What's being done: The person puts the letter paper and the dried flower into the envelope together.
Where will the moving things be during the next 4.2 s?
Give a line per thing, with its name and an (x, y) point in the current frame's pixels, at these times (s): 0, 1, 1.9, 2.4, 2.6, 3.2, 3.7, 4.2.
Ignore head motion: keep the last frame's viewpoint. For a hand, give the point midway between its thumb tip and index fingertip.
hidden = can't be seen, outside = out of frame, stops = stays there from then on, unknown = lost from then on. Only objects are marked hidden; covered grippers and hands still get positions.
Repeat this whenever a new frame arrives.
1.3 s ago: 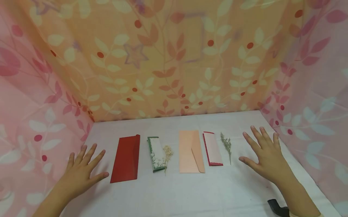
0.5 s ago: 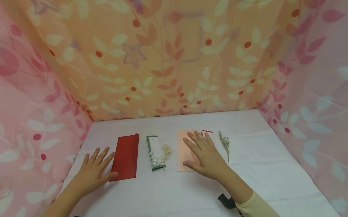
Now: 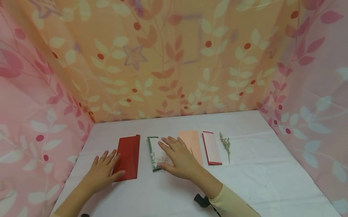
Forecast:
left hand: (120, 164) (129, 164) (131, 164) (130, 163) (129, 163) (130, 161) (130, 160) (136, 161)
right hand: (157, 155) (132, 156) (138, 156) (141, 157) stops

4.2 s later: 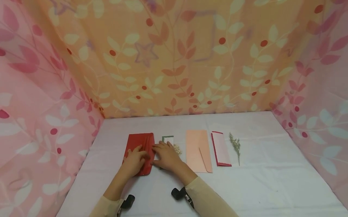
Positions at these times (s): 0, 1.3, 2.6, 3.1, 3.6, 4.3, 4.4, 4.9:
green-bordered folded letter paper: (169, 148) (169, 153) (160, 136) (155, 143) (155, 144) (153, 148) (153, 149) (152, 151)
right hand: (150, 156) (171, 149) (163, 135) (160, 140) (155, 145) (154, 150) (154, 148) (148, 155)

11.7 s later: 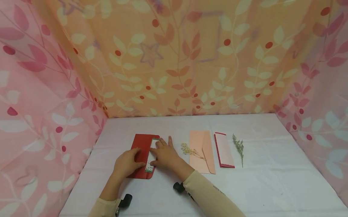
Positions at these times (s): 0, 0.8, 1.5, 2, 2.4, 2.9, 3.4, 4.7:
left hand: (140, 158) (139, 159) (141, 163) (141, 162) (137, 161) (138, 163) stops

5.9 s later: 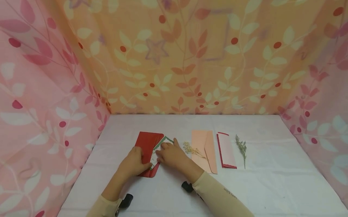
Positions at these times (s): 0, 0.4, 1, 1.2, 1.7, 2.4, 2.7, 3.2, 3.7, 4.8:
green-bordered folded letter paper: (158, 153) (160, 151) (161, 149) (161, 149) (157, 147) (156, 150) (155, 151) (155, 149) (155, 147) hidden
left hand: (144, 162) (145, 160) (143, 158) (143, 157) (144, 158) (139, 157) (139, 157) (139, 157) (140, 157) (141, 159)
right hand: (156, 157) (157, 156) (158, 154) (159, 153) (157, 149) (153, 160) (155, 159) (153, 157) (155, 151) (152, 155)

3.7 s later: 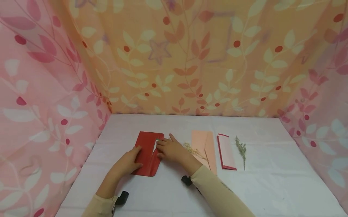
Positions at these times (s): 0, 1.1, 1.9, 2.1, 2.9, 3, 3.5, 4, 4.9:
cream dried flower sprig: (194, 151) (194, 151) (194, 151) (194, 151) (194, 152) (194, 152) (194, 152) (189, 151) (157, 139)
right hand: (155, 151) (153, 155) (164, 152) (178, 150) (204, 155) (205, 157) (205, 159) (200, 158) (159, 150)

